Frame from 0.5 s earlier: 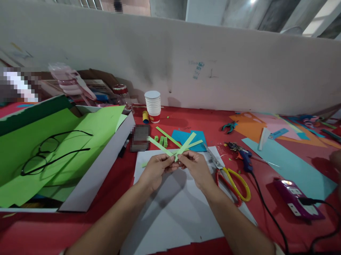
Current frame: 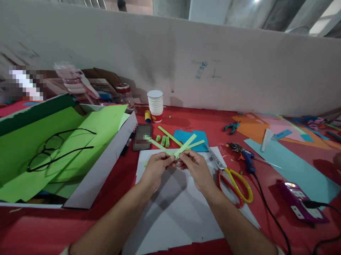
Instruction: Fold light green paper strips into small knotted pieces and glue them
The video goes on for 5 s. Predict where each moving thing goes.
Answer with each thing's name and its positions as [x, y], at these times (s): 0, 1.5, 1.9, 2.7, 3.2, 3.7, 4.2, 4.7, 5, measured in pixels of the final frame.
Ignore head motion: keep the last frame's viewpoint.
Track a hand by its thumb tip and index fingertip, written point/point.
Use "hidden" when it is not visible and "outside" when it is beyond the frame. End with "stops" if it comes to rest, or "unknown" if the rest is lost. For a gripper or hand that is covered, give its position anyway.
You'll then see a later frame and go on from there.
left hand: [179, 156]/[175, 161] [179, 155]/[175, 160] [179, 155]/[177, 161] [179, 154]/[179, 160] [178, 155]/[177, 158] [181, 156]/[182, 159] [180, 157]/[179, 157] [181, 156]/[178, 158] [179, 155]/[177, 158]

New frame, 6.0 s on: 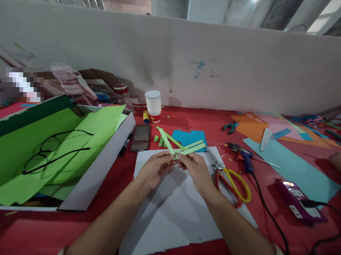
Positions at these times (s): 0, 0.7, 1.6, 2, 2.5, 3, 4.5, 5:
left hand: [176, 156]/[175, 155] [171, 154]/[168, 154] [178, 158]/[176, 159] [171, 155]/[168, 157] [176, 155]/[173, 160] [177, 159]/[176, 156] [176, 156]/[176, 155] [177, 157]/[173, 158]
right hand: [179, 154]/[179, 159] [176, 157]/[176, 156] [178, 158]/[181, 166] [172, 162]/[173, 159] [178, 158]/[178, 158] [180, 155]/[181, 155] [178, 157]/[178, 159] [179, 155]/[177, 159]

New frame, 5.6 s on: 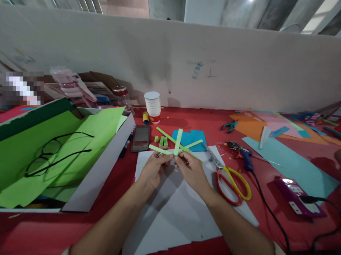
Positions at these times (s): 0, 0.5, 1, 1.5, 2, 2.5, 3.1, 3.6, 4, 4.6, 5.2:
left hand: [174, 155]/[168, 149] [177, 154]/[175, 162] [174, 153]/[170, 160] [177, 155]/[173, 164] [175, 155]/[174, 162] [177, 155]/[178, 162] [176, 158]/[177, 159] [177, 157]/[177, 160] [179, 158]/[178, 162] [178, 155]/[176, 158] [176, 155]/[175, 155]
right hand: [176, 158]/[175, 161] [178, 156]/[178, 161] [176, 156]/[176, 155] [179, 153]/[178, 153] [182, 152]/[178, 154] [180, 154]/[178, 155] [179, 154]/[179, 155] [177, 156]/[178, 156] [178, 155]/[179, 157] [176, 159]/[173, 155] [178, 153]/[178, 156]

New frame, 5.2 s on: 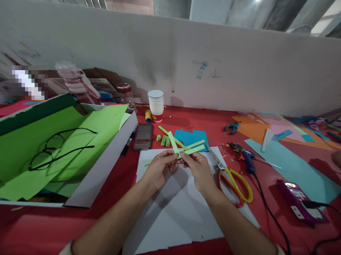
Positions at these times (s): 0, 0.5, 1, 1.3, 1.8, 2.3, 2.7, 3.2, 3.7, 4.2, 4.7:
left hand: [179, 155]/[177, 154] [180, 156]/[178, 155] [181, 156]/[181, 161] [178, 153]/[174, 159] [178, 155]/[177, 157] [179, 155]/[180, 156] [178, 153]/[178, 160] [180, 155]/[183, 158] [178, 153]/[178, 159] [179, 155]/[181, 153] [179, 157]/[177, 157]
right hand: [181, 153]/[181, 155] [182, 153]/[180, 158] [183, 152]/[184, 161] [176, 159]/[177, 154] [178, 158]/[176, 157] [179, 159]/[176, 158] [177, 157]/[175, 153] [181, 154]/[178, 155] [185, 152]/[182, 150] [181, 154]/[179, 155] [182, 155]/[182, 156]

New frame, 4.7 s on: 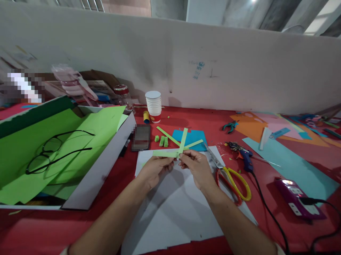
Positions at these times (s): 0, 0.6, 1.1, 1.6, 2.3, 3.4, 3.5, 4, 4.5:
right hand: [179, 154]/[180, 156] [179, 158]/[176, 154] [180, 158]/[175, 154] [176, 159]/[174, 156] [177, 155]/[175, 161] [179, 155]/[179, 162] [179, 155]/[180, 163] [176, 157]/[175, 155] [180, 154]/[177, 155]

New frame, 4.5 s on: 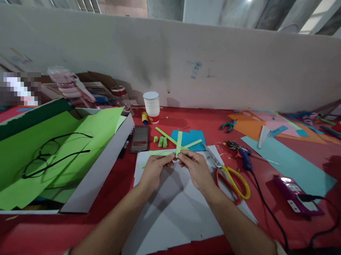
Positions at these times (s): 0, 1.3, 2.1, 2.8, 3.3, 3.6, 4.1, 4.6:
left hand: [175, 155]/[175, 156] [177, 156]/[174, 163] [177, 155]/[174, 161] [177, 159]/[178, 157] [177, 159]/[175, 161] [177, 158]/[176, 159] [175, 155]/[173, 158] [176, 157]/[176, 157]

